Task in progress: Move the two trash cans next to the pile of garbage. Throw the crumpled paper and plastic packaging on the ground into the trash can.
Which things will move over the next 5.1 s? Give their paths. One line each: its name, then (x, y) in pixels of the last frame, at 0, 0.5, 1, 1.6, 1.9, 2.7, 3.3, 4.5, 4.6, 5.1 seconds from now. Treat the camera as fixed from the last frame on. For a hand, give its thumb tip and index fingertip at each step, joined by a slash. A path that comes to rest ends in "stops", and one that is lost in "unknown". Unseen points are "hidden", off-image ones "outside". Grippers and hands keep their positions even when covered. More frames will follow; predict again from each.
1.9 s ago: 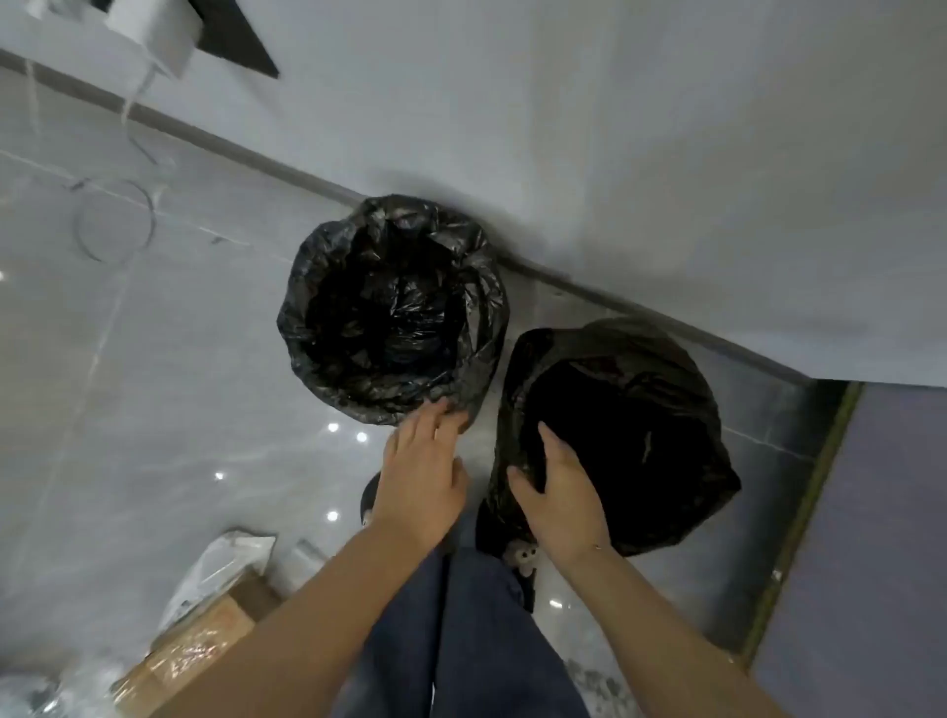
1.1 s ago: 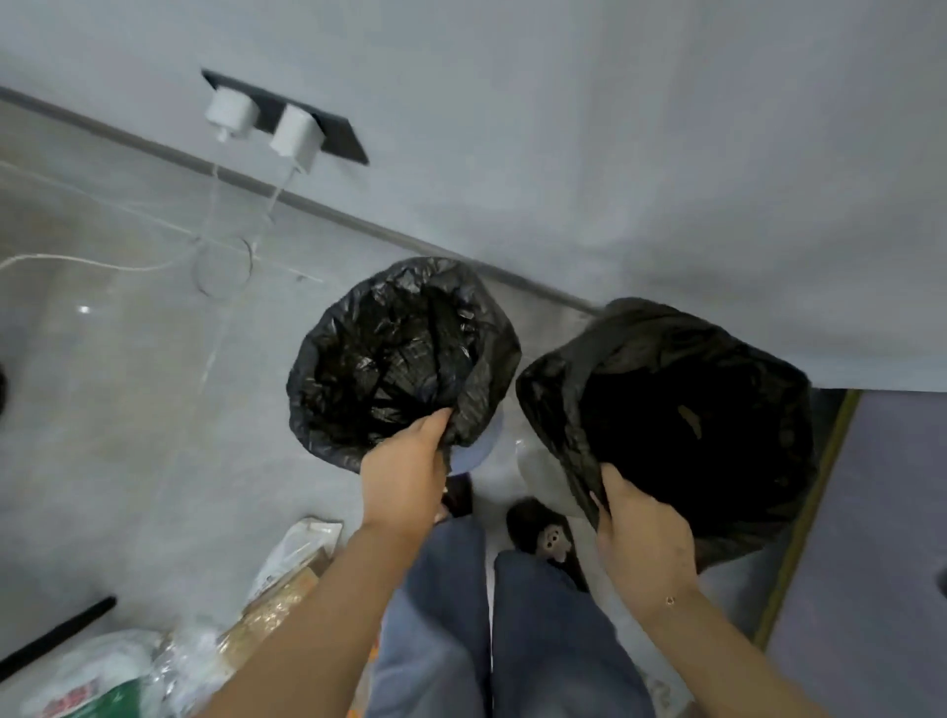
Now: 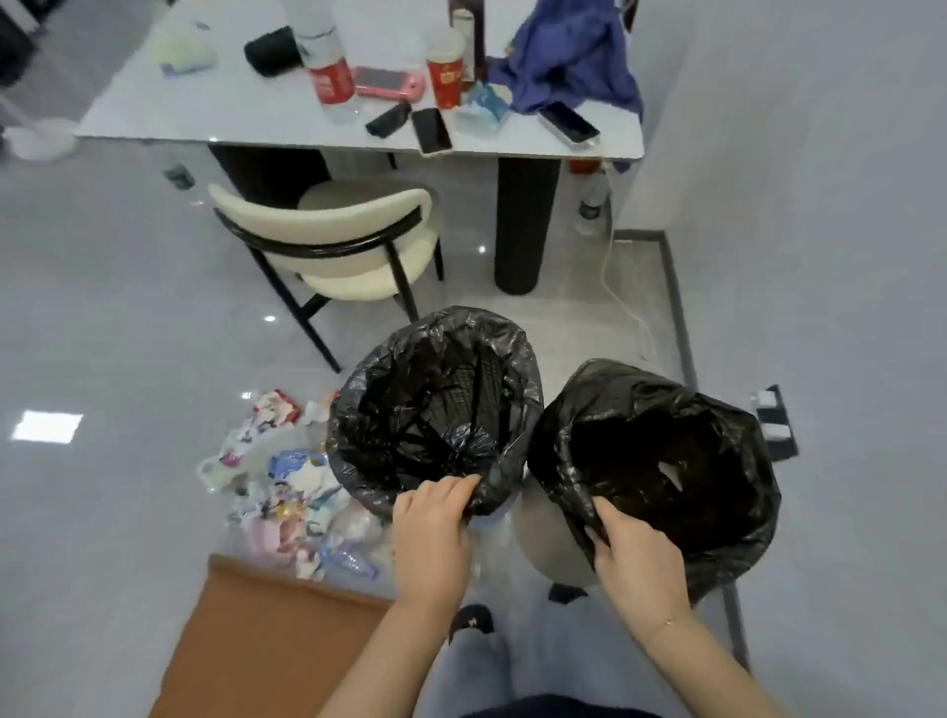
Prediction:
blue mesh trash can with black liner: (436, 415) (159, 608) outside outside outside outside outside (22, 490) (23, 495) (93, 519)
beige trash can with black liner: (651, 477) (401, 441) (65, 589) outside outside outside (22, 397) (114, 419) stops
left hand: (452, 528)/(479, 481) (270, 689)/(265, 613) outside outside outside outside outside outside/(15, 517) outside/(16, 526) (36, 578)/(61, 563)
right hand: (596, 523)/(581, 495) (400, 510)/(371, 498) (66, 693)/(38, 688) outside outside outside (3, 453)/outside (42, 513)/(58, 496) (40, 529)/(57, 513) (73, 575)/(81, 563)

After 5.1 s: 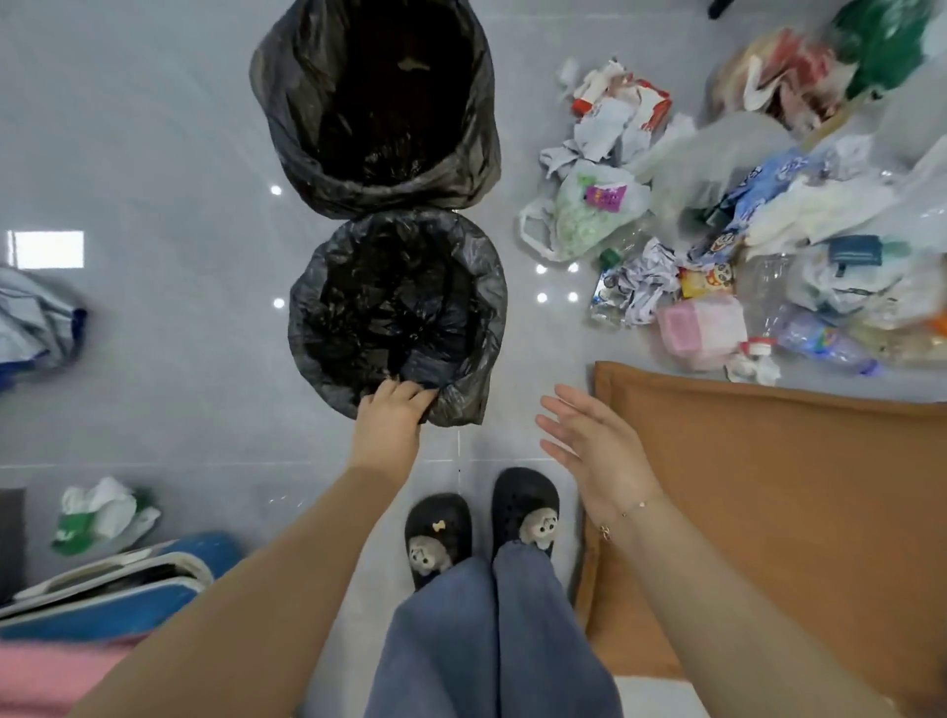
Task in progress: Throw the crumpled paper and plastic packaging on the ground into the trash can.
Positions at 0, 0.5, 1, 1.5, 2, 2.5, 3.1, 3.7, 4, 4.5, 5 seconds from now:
blue mesh trash can with black liner: (398, 317) (432, 334) stops
beige trash can with black liner: (379, 101) (379, 101) (379, 101) (379, 101) (379, 101) (379, 101) (379, 101) (379, 101) (379, 101) (379, 101) (404, 136)
crumpled printed paper: (647, 280) (647, 280) (647, 280) (647, 280) (647, 280) (653, 267) (643, 273) (651, 279) (612, 220) (439, 107) hidden
crumpled white paper wad: hidden hidden hidden hidden hidden hidden (706, 283) (687, 232) (638, 214) (582, 190) (607, 168)
left hand: (400, 423)/(425, 393) (518, 443)/(528, 403) (650, 330)/(648, 312) (645, 303)/(653, 276) (651, 294)/(659, 274) (656, 293)/(651, 248) (640, 283)/(639, 269) (662, 266)/(659, 253) (636, 203)/(633, 183) (457, 76)/(430, 69) (490, 187)/(478, 182)
right hand: (559, 412)/(552, 389) (662, 461)/(656, 429) (690, 344)/(679, 322) (694, 287)/(665, 280) (688, 306)/(677, 294) (742, 347)/(737, 334) (692, 314)/(705, 282) (708, 236)/(703, 230) (635, 215)/(628, 201) (594, 204)/(591, 197) (621, 183)/(622, 168)

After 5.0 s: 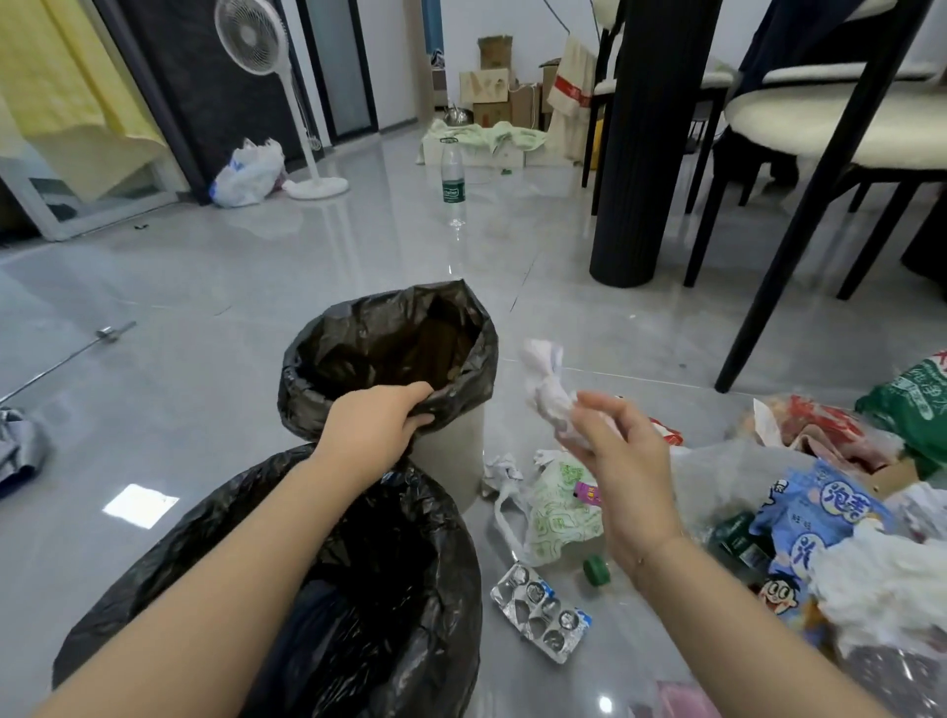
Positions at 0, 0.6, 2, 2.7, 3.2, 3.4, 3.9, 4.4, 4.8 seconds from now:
beige trash can with black liner: (397, 382) (413, 392) stops
pink and white plastic packet: (681, 702) (681, 702) (681, 702) outside outside outside outside (805, 671) (801, 658)
white and green plastic bag: (555, 508) (555, 508) (735, 595) (673, 606) stops
left hand: (432, 402)/(425, 400) (498, 475)/(508, 425) (758, 653)/(692, 581) outside outside outside outside outside/(827, 658) (835, 700)/(819, 645)
right hand: (570, 411)/(571, 396) (575, 403)/(555, 396) outside outside outside outside outside outside outside

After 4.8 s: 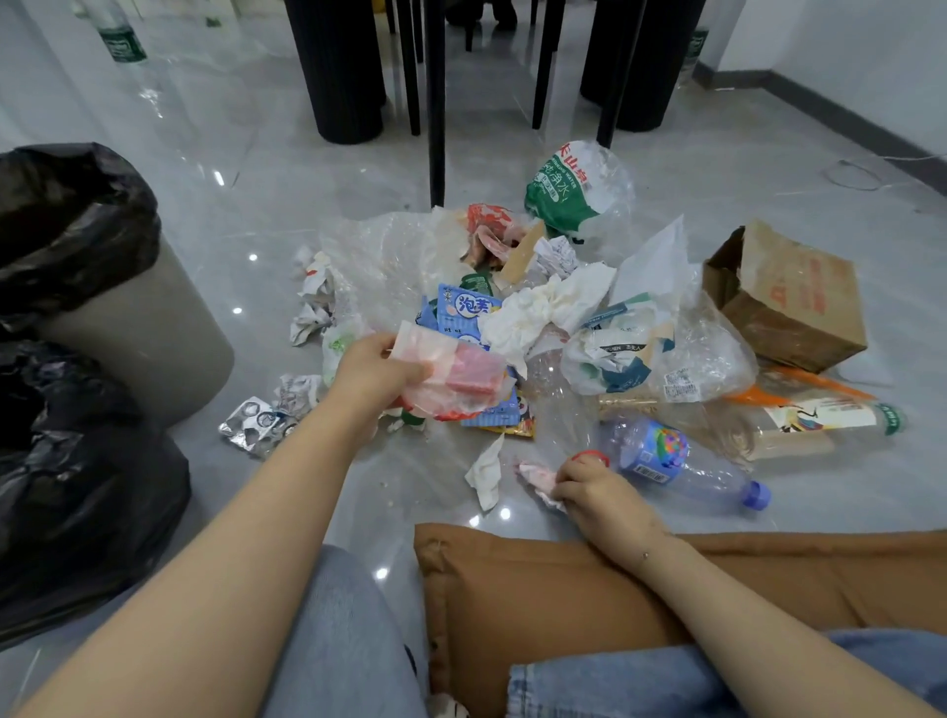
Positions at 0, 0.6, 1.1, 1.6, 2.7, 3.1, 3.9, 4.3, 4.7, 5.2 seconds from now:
pink and white plastic packet: (451, 375) (404, 339) (435, 330) (423, 339) (2, 165) hidden hidden hidden hidden hidden
crumpled white tissue: (545, 483) (536, 370) (507, 348) (457, 344) (44, 190) hidden hidden hidden hidden hidden
small white tissue scrap: (485, 474) (485, 474) (485, 474) (485, 474) (485, 474) (485, 474) (485, 474) (498, 455) (557, 416) (594, 388)
blue snack wrapper: (471, 340) (471, 340) (471, 340) (471, 340) (471, 340) (471, 340) (471, 340) (474, 354) (471, 358) (565, 417)
left hand: (427, 373)/(423, 347) (382, 339)/(380, 314) (458, 330)/(449, 302) (450, 341)/(430, 312) (20, 178)/(1, 172) (133, 233)/(134, 194) (439, 400)/(422, 393) (478, 397)/(469, 402) (457, 371)/(463, 373) (506, 417)/(510, 409)
right hand: (567, 509)/(555, 508) (524, 359)/(504, 336) (516, 348)/(508, 337) (487, 346)/(459, 324) (209, 311)/(189, 284) (289, 322)/(260, 306) (479, 488)/(488, 454) (499, 453)/(501, 452) (565, 420)/(552, 418) (585, 394)/(582, 386)

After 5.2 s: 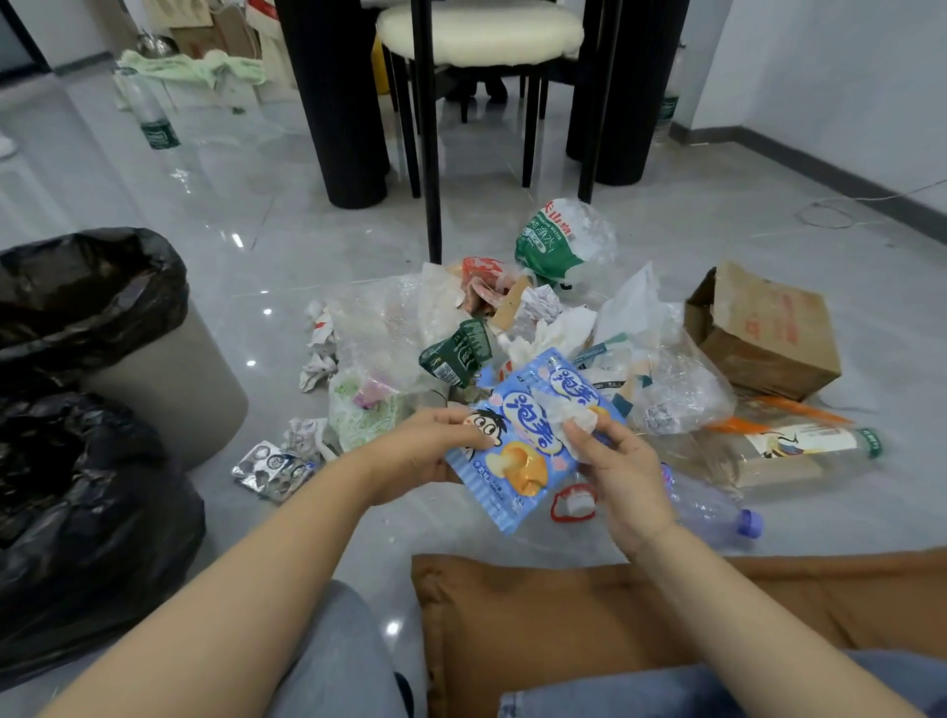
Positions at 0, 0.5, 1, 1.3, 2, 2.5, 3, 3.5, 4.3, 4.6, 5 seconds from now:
small white tissue scrap: (573, 419) (540, 442) hidden hidden hidden hidden hidden hidden hidden hidden hidden
blue snack wrapper: (528, 438) (508, 428) (494, 455) (499, 424) (551, 418) (541, 417) (496, 413) (223, 337) (25, 341) stops
clear water bottle with green cap: hidden hidden hidden hidden (430, 417) (430, 391) (374, 365) outside outside stops
left hand: (492, 448)/(495, 440) (479, 430)/(469, 411) (495, 433)/(498, 426) (493, 429)/(494, 391) (419, 461)/(418, 428) (421, 413)/(403, 402) (317, 343)/(305, 344) outside outside outside (226, 457)/(241, 442)
right hand: (564, 424)/(563, 417) (536, 449)/(542, 422) (546, 461)/(518, 450) (539, 429)/(540, 420) (564, 436)/(566, 431) (556, 429)/(561, 423) (517, 427)/(517, 420) (222, 358)/(221, 349) (44, 309)/(73, 262) (77, 381)/(57, 353) (301, 421)/(292, 418)

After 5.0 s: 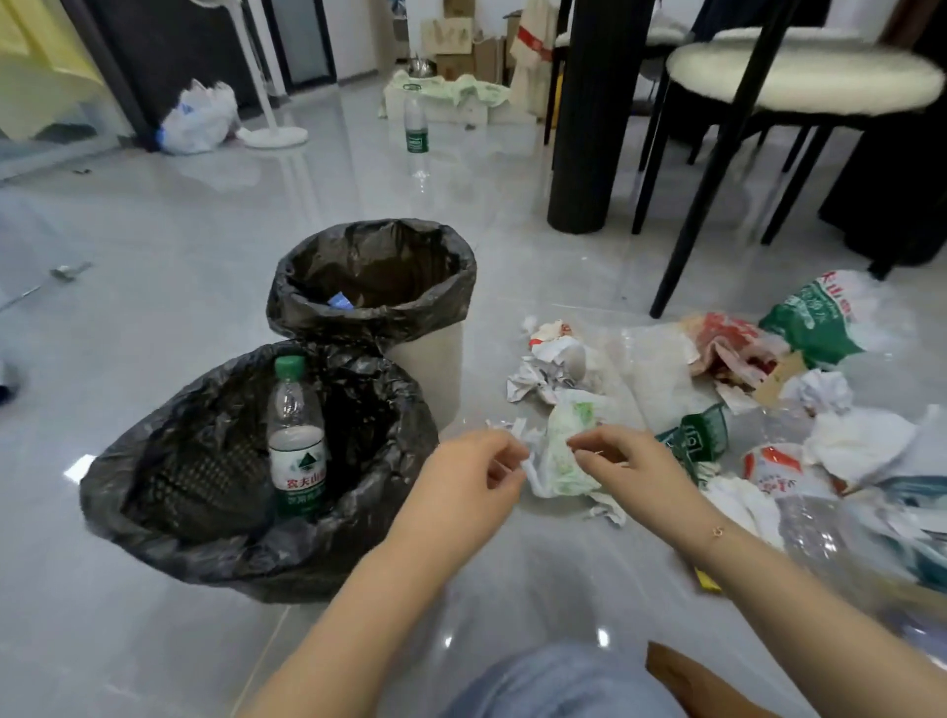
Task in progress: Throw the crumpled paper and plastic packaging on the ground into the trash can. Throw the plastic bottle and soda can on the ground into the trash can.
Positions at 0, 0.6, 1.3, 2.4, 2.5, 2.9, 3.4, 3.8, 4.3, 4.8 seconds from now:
silver blister pack: (490, 476) (490, 476) (559, 454) (523, 459) (533, 445) (529, 393) (393, 287) hidden hidden hidden
white and green plastic bag: (570, 444) (570, 444) (625, 471) (593, 484) stops
left hand: (514, 469)/(530, 459) (509, 480)/(507, 425) (558, 466)/(559, 433) (536, 463)/(524, 461) (545, 450)/(534, 447) (549, 366)/(541, 364) (391, 226)/(360, 256) (489, 292)/(463, 276) (936, 488)/(923, 462) outside
right hand: (576, 453)/(563, 445) (547, 487)/(530, 436) (640, 521)/(621, 481) (610, 516)/(596, 491) (611, 505)/(600, 479) (569, 412)/(563, 385) (482, 370)/(472, 349) (580, 400)/(564, 378) outside outside

